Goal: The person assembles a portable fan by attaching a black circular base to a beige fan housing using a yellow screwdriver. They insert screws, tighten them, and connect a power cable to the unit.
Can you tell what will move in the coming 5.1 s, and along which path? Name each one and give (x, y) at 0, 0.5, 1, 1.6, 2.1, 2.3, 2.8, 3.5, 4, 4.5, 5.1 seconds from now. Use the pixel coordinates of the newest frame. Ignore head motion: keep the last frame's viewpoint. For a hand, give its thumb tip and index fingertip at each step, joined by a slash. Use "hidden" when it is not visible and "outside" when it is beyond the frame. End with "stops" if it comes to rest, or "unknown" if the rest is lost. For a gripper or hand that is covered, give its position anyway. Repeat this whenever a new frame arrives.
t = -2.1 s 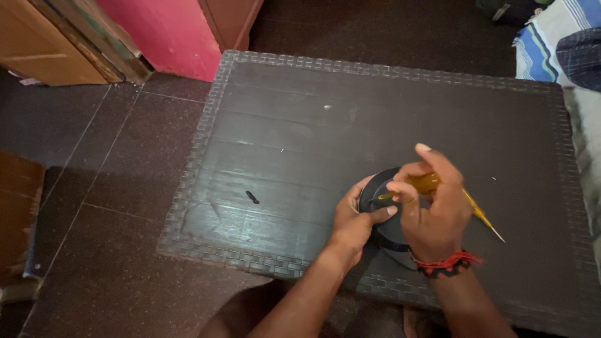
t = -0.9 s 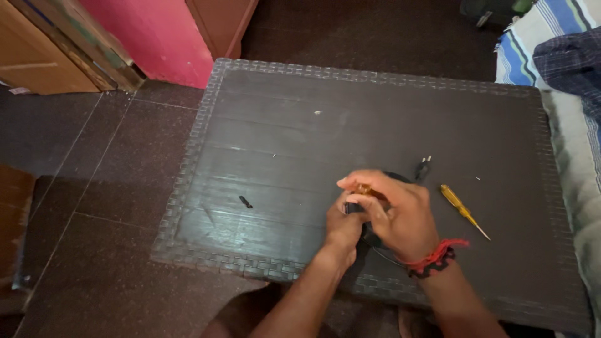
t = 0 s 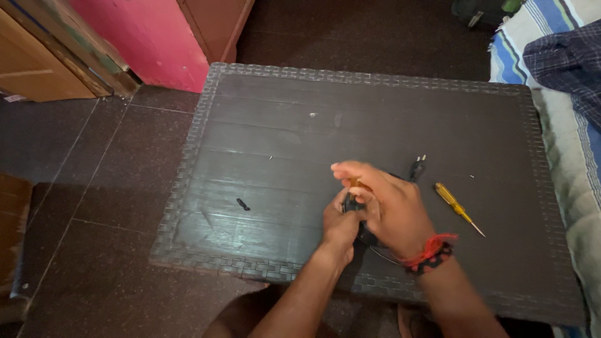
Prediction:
round beige and black extension cord reel: (370, 220) (366, 223) (371, 215) (377, 232) (346, 204) (343, 205) (351, 207) stops
long yellow screwdriver: (356, 185) (356, 185) (375, 185) (496, 172) (440, 170) (423, 162) (388, 152) (461, 164) (464, 170) (466, 168) (473, 173)
left hand: (370, 209)/(366, 189) (365, 205)/(359, 188) (371, 206)/(360, 184) (370, 204)/(372, 202) (327, 181)/(323, 180) (321, 184)/(310, 177) (277, 171)/(273, 167) (266, 158)/(265, 155) (305, 146)/(301, 140) (426, 173)/(425, 170) (425, 170)/(423, 171)
right hand: (350, 186)/(338, 163) (338, 187)/(364, 183) (360, 171)/(387, 186) (532, 164)/(514, 177) (432, 181)/(425, 170) (414, 177)/(405, 172) (388, 164)/(383, 158) (445, 178)/(452, 170) (447, 184)/(452, 179) (452, 177)/(449, 174) (459, 184)/(452, 180)

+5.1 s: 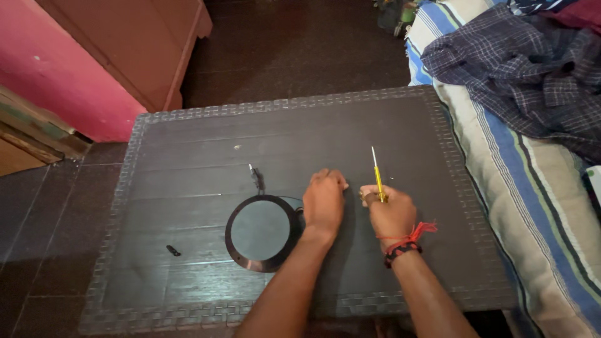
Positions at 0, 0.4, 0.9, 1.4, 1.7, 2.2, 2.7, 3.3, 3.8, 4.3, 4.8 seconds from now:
round beige and black extension cord reel: (263, 232) (263, 232) (263, 232) (274, 231) (280, 236) (290, 235) (295, 238) (293, 245) (295, 242) (298, 243) (299, 236)
long yellow screwdriver: (378, 179) (346, 190) (282, 223) (278, 194) (255, 193) (224, 203) (236, 202) (247, 205) (255, 198) (276, 177) (296, 190)
short amber tester screwdriver: (376, 218) (376, 218) (376, 218) (376, 218) (376, 218) (376, 218) (376, 218) (376, 218) (376, 218) (371, 213) (367, 208)
left hand: (341, 183)/(341, 184) (323, 204)/(322, 172) (282, 243)/(268, 189) (256, 217)/(239, 217) (270, 227)/(266, 214) (287, 222)/(287, 197) (291, 219)/(293, 197) (290, 220)/(293, 200) (290, 219)/(294, 198) (289, 219)/(291, 205) (285, 223)/(278, 210)
right hand: (368, 191)/(364, 188) (328, 196)/(329, 202) (284, 235)/(286, 241) (297, 209)/(294, 211) (287, 200)/(291, 195) (281, 207)/(285, 199) (293, 204)/(291, 193) (295, 205)/(293, 194) (296, 203)/(296, 191) (318, 190)/(316, 168) (338, 197)/(339, 182)

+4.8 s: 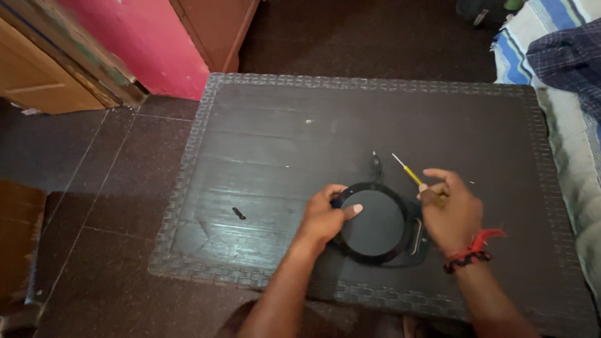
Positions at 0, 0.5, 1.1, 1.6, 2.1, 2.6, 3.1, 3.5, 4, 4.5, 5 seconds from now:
round beige and black extension cord reel: (374, 223) (358, 252) (352, 261) stops
long yellow screwdriver: (416, 179) (379, 185) stops
short amber tester screwdriver: (452, 208) (445, 201) (387, 195) (369, 195) (347, 202) (357, 204) (362, 200) (355, 205) (343, 210) (357, 205) (354, 204)
left hand: (359, 207)/(350, 192) (356, 225)/(359, 211) (354, 245)/(354, 224) (356, 245)/(355, 222) stops
right hand: (424, 190)/(427, 174) (441, 203)/(449, 187) (393, 191)/(403, 162) (371, 195)/(381, 175) (362, 206)/(352, 184) (354, 211)/(353, 185) (359, 207)/(367, 171) (356, 211)/(359, 195) (368, 208)/(350, 182) (353, 207)/(363, 183) (358, 210)/(356, 195)

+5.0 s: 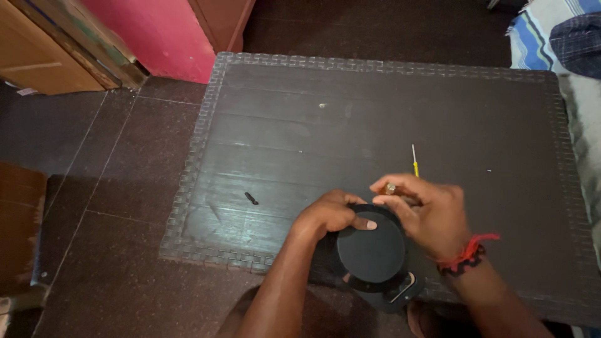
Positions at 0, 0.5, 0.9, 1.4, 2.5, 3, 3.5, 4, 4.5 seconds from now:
round beige and black extension cord reel: (371, 250) (371, 251) (372, 251) (370, 249) (373, 209) (344, 150) (358, 164) stops
short amber tester screwdriver: (388, 192) (386, 193) (392, 194) (395, 194) (444, 166) (434, 182) (421, 187) (421, 187) hidden
black power plug with cord: hidden hidden hidden hidden hidden (388, 120) (421, 165) stops
left hand: (373, 228)/(370, 211) (371, 231)/(369, 213) (373, 228)/(369, 211) (371, 227)/(368, 212) (356, 179)/(357, 161) (357, 178)/(351, 166) (379, 198)/(382, 197) (298, 168)/(290, 152) (347, 159)/(355, 163)
right hand: (381, 198)/(379, 183) (390, 195)/(378, 166) (385, 196)/(387, 185) (390, 194)/(390, 176) (462, 156)/(464, 165) (433, 201)/(440, 200) (493, 171)/(504, 164) (510, 170)/(504, 172) (367, 164)/(369, 160)

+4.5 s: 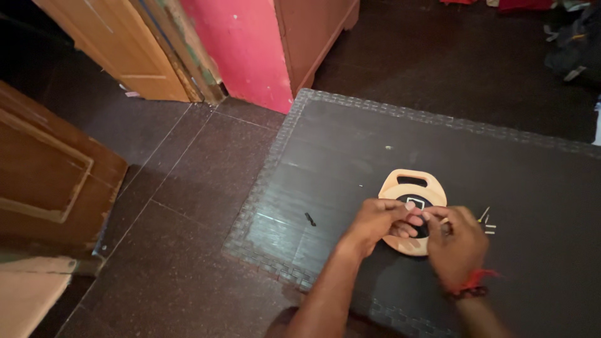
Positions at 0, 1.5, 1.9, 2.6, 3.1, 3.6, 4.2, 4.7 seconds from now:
long yellow screwdriver: (487, 233) (487, 233) (480, 240) (472, 249) (496, 243) (523, 237) (397, 210) (365, 218)
short amber tester screwdriver: hidden hidden hidden (487, 243) (503, 247) (534, 239) (409, 233) (340, 197)
black power plug with cord: (484, 228) (484, 228) (482, 231) (480, 235) (480, 240) (490, 240) (490, 240) (478, 239)
left hand: (406, 206)/(413, 211) (363, 184)/(360, 185) (322, 178)/(315, 178) (322, 184)/(316, 183) (321, 182)/(308, 177) (436, 233)/(443, 224) (417, 205)/(407, 195) (350, 204)/(339, 192)
right hand: (428, 215)/(430, 211) (423, 220)/(418, 211) (457, 227)/(455, 215) (466, 242)/(493, 225) (476, 253)/(512, 238) (499, 251)/(542, 244) (401, 238)/(405, 205) (433, 223)/(443, 207)

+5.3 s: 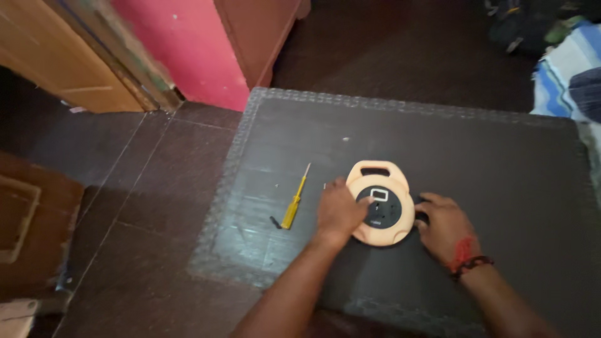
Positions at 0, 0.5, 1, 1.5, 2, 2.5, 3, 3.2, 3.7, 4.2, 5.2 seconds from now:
round beige and black extension cord reel: (378, 205) (383, 200) (391, 284) outside (402, 321) (409, 331) (429, 337) (425, 331) (370, 309) (391, 303) (385, 314)
short amber tester screwdriver: (311, 220) (333, 254) stops
black power plug with cord: (423, 214) (450, 224) (519, 272) (544, 312) outside outside outside outside hidden hidden outside
left hand: (372, 198)/(346, 186) (370, 184)/(359, 175) (356, 263)/(351, 239) (374, 337)/(361, 304) (366, 301)/(366, 278) (360, 295)/(365, 275) (386, 300)/(398, 290) (387, 295)/(396, 284) (332, 282)/(344, 269) (352, 278)/(359, 263) (348, 282)/(357, 267)
right hand: (417, 221)/(417, 208) (448, 224)/(444, 216) (507, 278)/(503, 269) (535, 314)/(535, 309) outside outside outside/(501, 334) outside/(479, 333) outside (529, 302)/(508, 295) (448, 336)/(433, 301)

